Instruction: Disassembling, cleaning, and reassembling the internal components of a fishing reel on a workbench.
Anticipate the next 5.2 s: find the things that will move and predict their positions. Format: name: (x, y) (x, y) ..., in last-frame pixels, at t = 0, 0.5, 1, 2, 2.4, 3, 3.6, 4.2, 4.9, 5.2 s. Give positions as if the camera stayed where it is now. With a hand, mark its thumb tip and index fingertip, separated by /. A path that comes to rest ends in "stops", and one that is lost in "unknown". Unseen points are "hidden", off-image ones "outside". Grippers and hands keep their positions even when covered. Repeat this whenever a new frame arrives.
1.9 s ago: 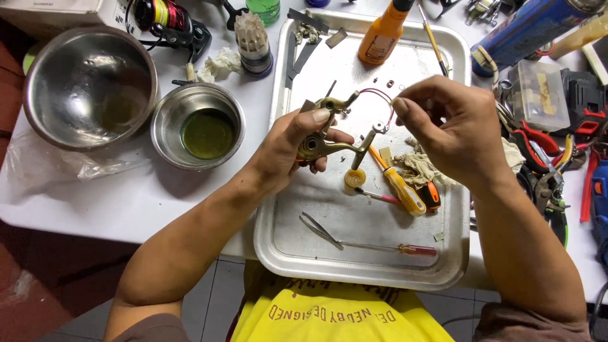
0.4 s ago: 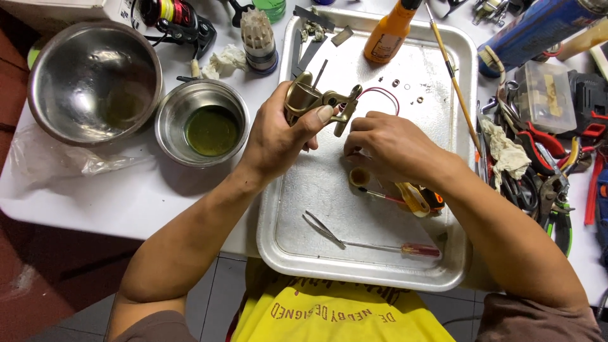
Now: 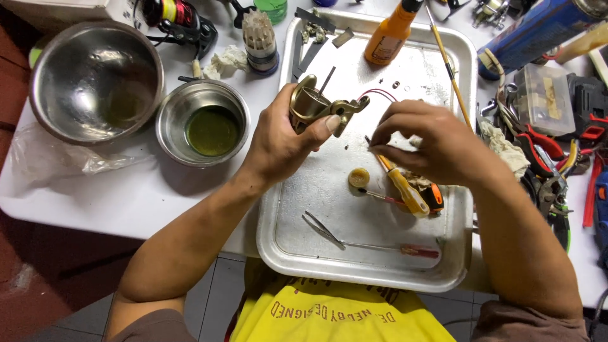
gold fishing reel body: (312, 107) (327, 125) (329, 127) (336, 131) (332, 128) (333, 128) (322, 115) (317, 109) stops
yellow-handled screwdriver: (399, 181) (399, 181) (399, 181) (399, 181) (399, 181) (399, 181) (398, 179) (438, 152) (432, 156) (428, 159)
left hand: (337, 122)/(321, 103) (356, 147)/(331, 105) (356, 152)/(331, 107) (362, 154)/(344, 114) (357, 145)/(344, 120) (356, 141)/(351, 130) (343, 122)/(343, 116) (344, 129)/(330, 99) (349, 133)/(323, 94) (348, 134)/(319, 90)
right hand: (375, 150)/(375, 146) (368, 144)/(370, 135) (367, 141)/(374, 129) (373, 143)/(379, 128) (376, 143)/(379, 124) (376, 134)/(371, 114) (392, 195)/(417, 192) (443, 169)/(447, 135) (436, 167)/(442, 143) (435, 172)/(432, 150)

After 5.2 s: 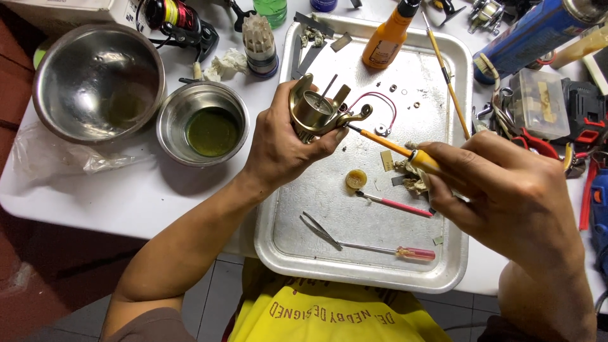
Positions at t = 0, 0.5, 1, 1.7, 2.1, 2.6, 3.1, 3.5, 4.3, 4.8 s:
gold fishing reel body: (313, 111) (302, 104) (300, 102) (301, 103) stops
yellow-handled screwdriver: (421, 159) (408, 155) (401, 152) (400, 153) (400, 149) (397, 146) (393, 141) (397, 146) (393, 155) (390, 156)
left hand: (344, 134)/(316, 92) (339, 126)/(299, 84) (335, 126)/(288, 74) (338, 122)/(287, 71) (338, 123)/(288, 72) (338, 125)/(285, 73) (334, 120)/(284, 71) (336, 125)/(287, 75) (335, 130)/(283, 75) (335, 124)/(282, 74)
right hand: (430, 172)/(426, 150) (406, 171)/(413, 153) (403, 161)/(401, 151) (388, 166)/(401, 153) (386, 159)/(402, 144) (387, 155)/(395, 138) (386, 153)/(393, 131) (387, 159)/(395, 140) (398, 152)/(379, 152) (392, 158)/(377, 148)

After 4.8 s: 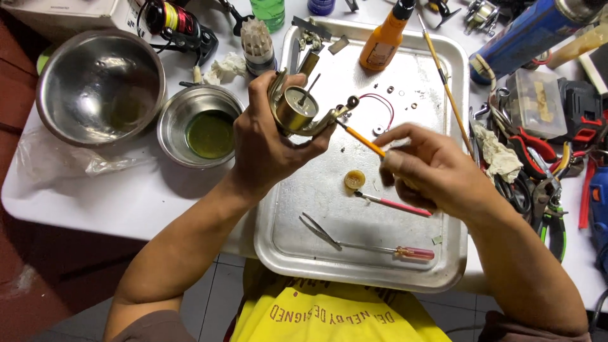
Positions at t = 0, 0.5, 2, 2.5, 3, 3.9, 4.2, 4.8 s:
gold fishing reel body: (296, 109) (301, 111) (333, 139) (333, 140) (342, 151) (339, 149) (338, 144) (336, 141)
yellow-handled screwdriver: (387, 157) (390, 160) (414, 158) (405, 162) (421, 156) (415, 162) (401, 173) (393, 172)
left hand: (331, 126)/(279, 77) (334, 132)/(286, 79) (357, 160)/(349, 123) (356, 160)/(347, 131) (364, 175)/(360, 148) (359, 169)/(358, 142) (359, 163)/(359, 142) (361, 164)/(353, 130)
right hand: (388, 159)/(373, 149) (389, 167)/(378, 152) (382, 167)/(389, 139) (374, 160)/(372, 145) (389, 162)/(382, 146) (384, 165)/(386, 162) (371, 174)/(373, 171) (370, 167)/(370, 165)

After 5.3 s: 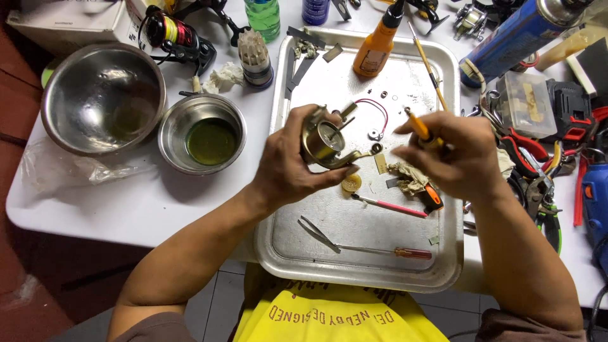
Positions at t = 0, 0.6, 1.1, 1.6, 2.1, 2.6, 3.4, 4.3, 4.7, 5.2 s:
gold fishing reel body: (322, 142) (318, 135) (334, 162) (341, 181) (311, 125) (294, 114) (318, 151) (324, 161) (325, 168) (302, 133)
yellow-handled screwdriver: (427, 138) (409, 137) (402, 154) (396, 181) (441, 125) (389, 166) (386, 183) stops
tiny brass bushing: (407, 109) (407, 109) (407, 109) (407, 109) (407, 109) (407, 109) (409, 108) (392, 136) (401, 155) (391, 154)
left hand: (353, 172)/(325, 113) (351, 159)/(311, 95) (353, 188)/(332, 124) (351, 241)/(355, 144) (331, 138)/(320, 108) (319, 119)/(299, 91) (304, 134)/(335, 129) (315, 158)/(343, 145) (333, 181)/(346, 153) (328, 144)/(303, 126)
right hand: (396, 159)/(398, 138) (393, 144)/(406, 147) (369, 193)/(367, 134) (363, 199)/(353, 164) (429, 132)/(417, 114) (391, 181)/(389, 164) (415, 114)/(416, 104) (394, 141)/(392, 137) (404, 158)/(395, 156) (393, 157)/(388, 154)

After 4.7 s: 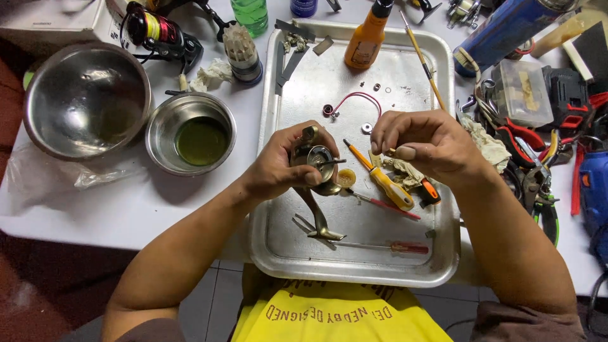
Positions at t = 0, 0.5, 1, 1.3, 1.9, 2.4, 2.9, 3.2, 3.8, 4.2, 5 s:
gold fishing reel body: (315, 166) (292, 131) (299, 135) (299, 134) (289, 138) stops
small steel bowl of green liquid: (191, 134) (191, 134) (191, 134) (191, 134) (191, 134) (191, 134) (190, 134) (189, 135) (194, 135) (214, 145) (340, 214)
tiny brass bushing: (390, 152) (380, 151) (380, 141) (383, 148) (352, 159) (335, 155) (310, 142) (321, 146) (359, 153) (377, 155) (395, 166)
left hand: (324, 179)/(337, 150) (319, 141)/(294, 123) (323, 130)/(303, 115) (326, 131)/(308, 103) (352, 160)/(352, 155) (304, 147)/(295, 119) (192, 175)/(187, 164) (177, 165)/(182, 170) (181, 166)/(192, 170) (203, 185)/(207, 185) (314, 245)/(316, 246)
right hand: (396, 153)/(387, 151) (385, 153)/(380, 149) (382, 142)/(379, 137) (383, 143)/(377, 144) (352, 161)/(350, 159) (358, 154)/(350, 149) (337, 143)/(335, 133) (349, 148)/(347, 139) (377, 154)/(373, 148) (391, 157)/(388, 150) (400, 171)/(397, 162)

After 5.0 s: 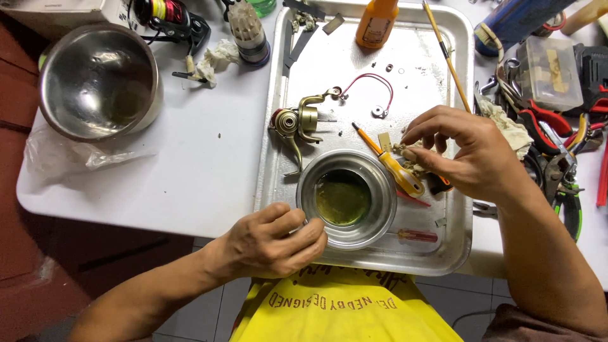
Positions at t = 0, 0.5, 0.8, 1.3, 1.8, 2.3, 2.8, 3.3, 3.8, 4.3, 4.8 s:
left hand: (318, 229)/(320, 230) (320, 226)/(322, 232) (322, 219)/(321, 227) (325, 215)/(314, 196) (354, 170)/(349, 150) (357, 183)/(339, 174) (352, 182)/(336, 180) (353, 184)/(352, 176) (351, 189)/(366, 177) (347, 188)/(355, 180) (339, 190)/(351, 184)
right hand: (411, 155)/(407, 145) (368, 202)/(373, 191) (363, 195)/(363, 186) (362, 187)/(365, 186) (348, 188)/(354, 184) (355, 190)/(352, 182) (364, 182)/(364, 173) (351, 186)/(358, 172) (356, 192)/(361, 181) stops

